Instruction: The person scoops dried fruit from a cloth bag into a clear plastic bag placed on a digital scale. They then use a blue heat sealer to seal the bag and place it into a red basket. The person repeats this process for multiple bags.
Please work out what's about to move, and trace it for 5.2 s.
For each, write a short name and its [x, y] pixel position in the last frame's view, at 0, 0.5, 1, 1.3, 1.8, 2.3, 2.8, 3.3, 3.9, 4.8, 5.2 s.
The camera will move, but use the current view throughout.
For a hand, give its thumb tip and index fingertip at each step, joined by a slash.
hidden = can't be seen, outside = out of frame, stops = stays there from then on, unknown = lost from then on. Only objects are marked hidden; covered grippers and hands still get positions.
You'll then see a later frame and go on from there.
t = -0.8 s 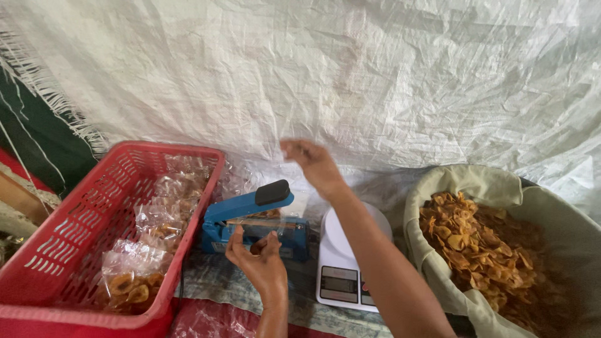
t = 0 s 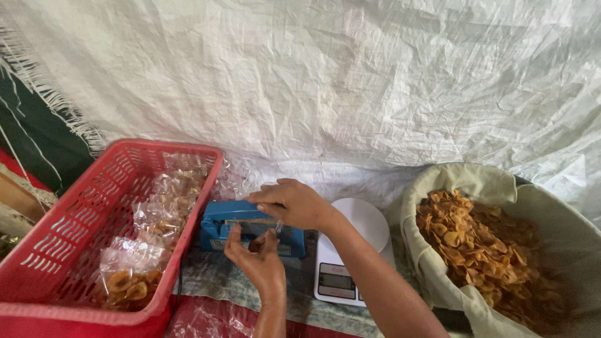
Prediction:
clear plastic bag of dried fruit: [255, 228] [254, 229] [254, 229] [254, 229] [255, 228] [255, 228] [255, 228] [254, 228] [254, 228] [264, 214] [273, 215]
right hand: [259, 209]/[249, 201] [265, 213]/[255, 204] [266, 214]/[257, 204] [266, 214]/[257, 204] [266, 213]/[257, 204] [266, 212]/[257, 204] [266, 212]/[257, 204] [265, 213]/[257, 204] [266, 212]/[257, 204] [274, 178]/[269, 161] [294, 234]/[289, 192]

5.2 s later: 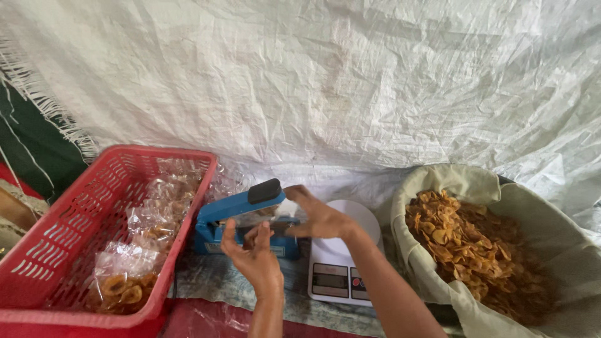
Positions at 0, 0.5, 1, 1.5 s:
clear plastic bag of dried fruit: [266, 214] [332, 191] [347, 194] [337, 194]
left hand: [265, 225]/[232, 221] [330, 219]/[296, 200] [348, 188]/[349, 183] [335, 189]/[335, 184]
right hand: [287, 232]/[281, 191] [353, 170]/[342, 169] [351, 196]/[350, 186] [350, 193]/[347, 180]

